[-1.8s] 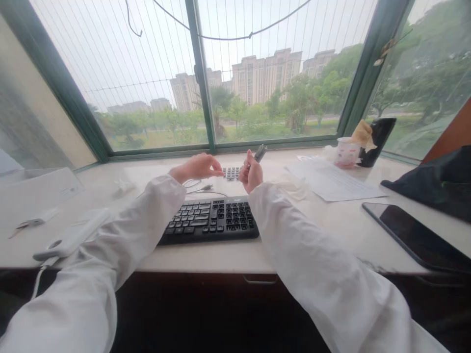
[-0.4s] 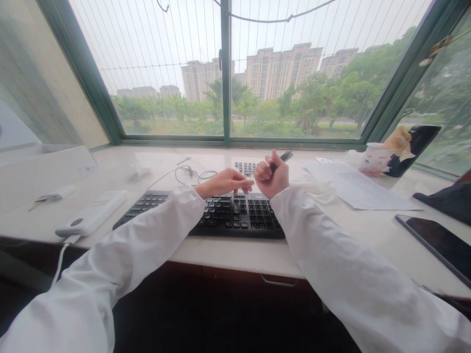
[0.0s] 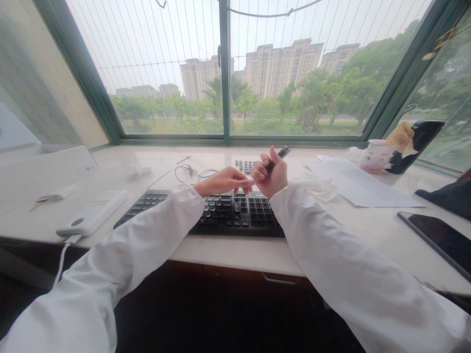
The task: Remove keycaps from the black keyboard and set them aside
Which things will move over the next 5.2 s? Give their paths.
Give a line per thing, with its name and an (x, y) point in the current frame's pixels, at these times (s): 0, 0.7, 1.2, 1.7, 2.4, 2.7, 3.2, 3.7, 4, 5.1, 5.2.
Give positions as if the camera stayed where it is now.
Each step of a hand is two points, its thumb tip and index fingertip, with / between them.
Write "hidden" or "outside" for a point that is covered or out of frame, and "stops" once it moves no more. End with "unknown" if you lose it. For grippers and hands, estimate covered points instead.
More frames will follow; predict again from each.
dark grey prying tool: (274, 162) (267, 165) (259, 173) (253, 172) (238, 170) (236, 174) (238, 179) (239, 185) (236, 193) (241, 172) (242, 170)
left hand: (257, 184)/(251, 194) (237, 208)/(235, 200) (239, 212)/(235, 204) (238, 212)/(235, 204) (234, 210)/(235, 202) (237, 213)/(236, 204) (239, 214)/(243, 195) (238, 212)/(238, 202) (236, 213)/(236, 203) (237, 220)/(238, 203) (236, 222)/(239, 203)
right hand: (275, 140)/(269, 164) (254, 155)/(261, 173) (247, 165)/(253, 183) (240, 168)/(249, 185) (223, 170)/(241, 185) (218, 177)/(235, 189) (219, 183)/(234, 194) (218, 187)/(236, 200) (214, 198)/(236, 208) (223, 174)/(238, 190) (225, 172)/(241, 186)

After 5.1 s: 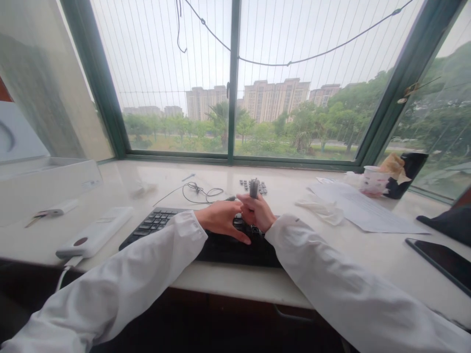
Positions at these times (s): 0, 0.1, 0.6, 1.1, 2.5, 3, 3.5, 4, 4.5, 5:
dark grey prying tool: (254, 193) (254, 191) (248, 201) (252, 202) (254, 240) (253, 241) (254, 220) (254, 215) (255, 210) (254, 211)
right hand: (237, 194)/(250, 211) (238, 192)/(253, 207) (230, 206)/(243, 214) (232, 206)/(245, 219) (231, 235)/(254, 239) (231, 238)/(254, 240) (232, 220)/(251, 233) (233, 215)/(249, 230) (234, 210)/(246, 224) (235, 211)/(245, 225)

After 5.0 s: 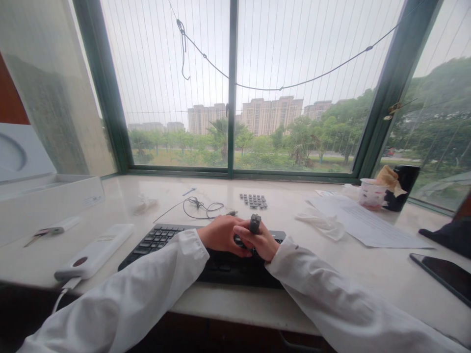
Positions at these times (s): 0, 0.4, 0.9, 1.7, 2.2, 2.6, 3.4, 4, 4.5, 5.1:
dark grey prying tool: (255, 227) (255, 228) (255, 228) (255, 228) (256, 228) (253, 237) (255, 255) (266, 217) (282, 201) (269, 203)
black keycap: hidden hidden hidden hidden hidden hidden hidden hidden (254, 228) (248, 207)
left hand: (250, 255)/(252, 239) (249, 256)/(251, 241) (250, 256)/(253, 240) (249, 255)/(250, 241) (249, 255)/(248, 242) (246, 254)/(245, 245) (248, 255)/(245, 244) (250, 251)/(248, 240) (253, 232)/(251, 231) (246, 209)/(249, 203)
right hand: (235, 228)/(246, 242) (234, 228)/(246, 242) (234, 229)/(247, 243) (234, 229)/(248, 243) (234, 228)/(247, 242) (234, 234)/(250, 249) (234, 245)/(253, 258) (247, 211)/(256, 232) (264, 193)/(274, 211) (251, 204)/(250, 207)

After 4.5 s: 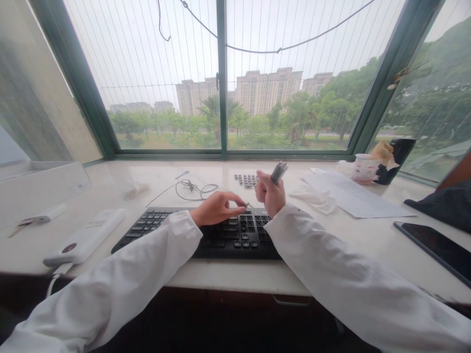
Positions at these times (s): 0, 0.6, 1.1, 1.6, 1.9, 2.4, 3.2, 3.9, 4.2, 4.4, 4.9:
dark grey prying tool: (275, 178) (262, 181) (255, 184) (253, 184) (261, 175) (281, 171) (279, 171) (279, 170) (281, 170) (285, 170) (276, 176)
black keycap: (247, 206) (240, 186) (243, 195) (246, 200) (243, 193) (236, 178) (238, 178) (238, 178) (240, 178) (240, 178) hidden
left hand: (246, 210)/(245, 209) (239, 188)/(242, 183) (245, 202)/(242, 190) (246, 205)/(242, 197) (241, 200)/(237, 194) (236, 182)/(232, 180) (238, 184)/(235, 179) (238, 184)/(234, 179) (240, 178)/(236, 175) (248, 174)/(245, 176) (259, 200)/(250, 206)
right hand: (257, 171)/(267, 189) (244, 183)/(243, 187) (242, 190)/(244, 196) (241, 197)/(255, 202) (249, 178)/(244, 186) (268, 171)/(266, 173) (266, 173)/(265, 175) (267, 173)/(265, 175) (268, 171)/(268, 174) (273, 166)/(274, 173) (273, 158)/(269, 177)

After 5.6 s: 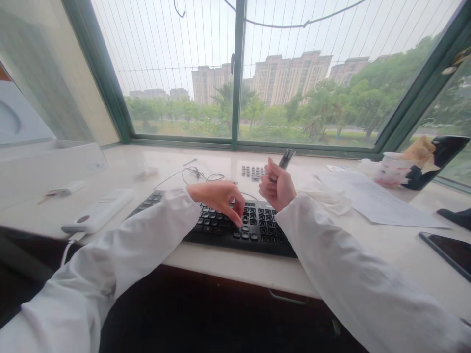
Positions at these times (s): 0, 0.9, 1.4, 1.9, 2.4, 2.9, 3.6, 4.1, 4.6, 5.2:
dark grey prying tool: (282, 166) (298, 162) (297, 162) (295, 163) (293, 163) (294, 162) (286, 169) (271, 180) (270, 180) (266, 181)
black keyboard: (211, 224) (211, 224) (211, 224) (211, 224) (211, 224) (212, 221) (207, 205) (203, 208) stops
black USB cable: (199, 176) (195, 174) (195, 173) (186, 175) (178, 177) stops
left hand: (242, 225)/(242, 218) (229, 187)/(229, 188) (228, 184)/(224, 189) unknown
right hand: (269, 156)/(276, 176) (281, 155)/(290, 171) (279, 157)/(288, 172) (277, 158)/(288, 173) (276, 160)/(286, 173) (276, 159)/(287, 173) (267, 163)/(277, 180) (254, 173)/(264, 192) (254, 175)/(262, 192) (254, 176)/(260, 191)

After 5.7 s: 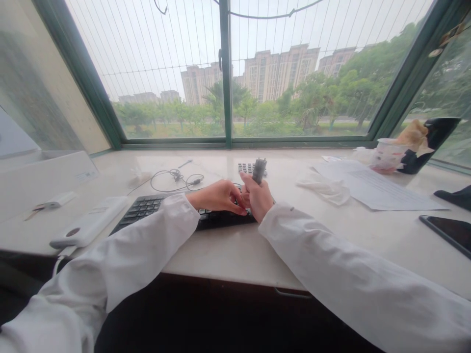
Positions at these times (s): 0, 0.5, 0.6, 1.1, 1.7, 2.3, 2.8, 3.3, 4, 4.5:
dark grey prying tool: (258, 176) (260, 175) (264, 175) (268, 176) (260, 175) (265, 179) (261, 179) (277, 168) stops
right hand: (241, 172)/(252, 188) (247, 175)/(255, 184) (250, 175)/(257, 185) (252, 172)/(261, 186) (246, 175)/(256, 185) (249, 174)/(257, 191) (246, 175)/(249, 194) (259, 161)/(263, 180) (262, 167)/(270, 177) (264, 165)/(272, 176)

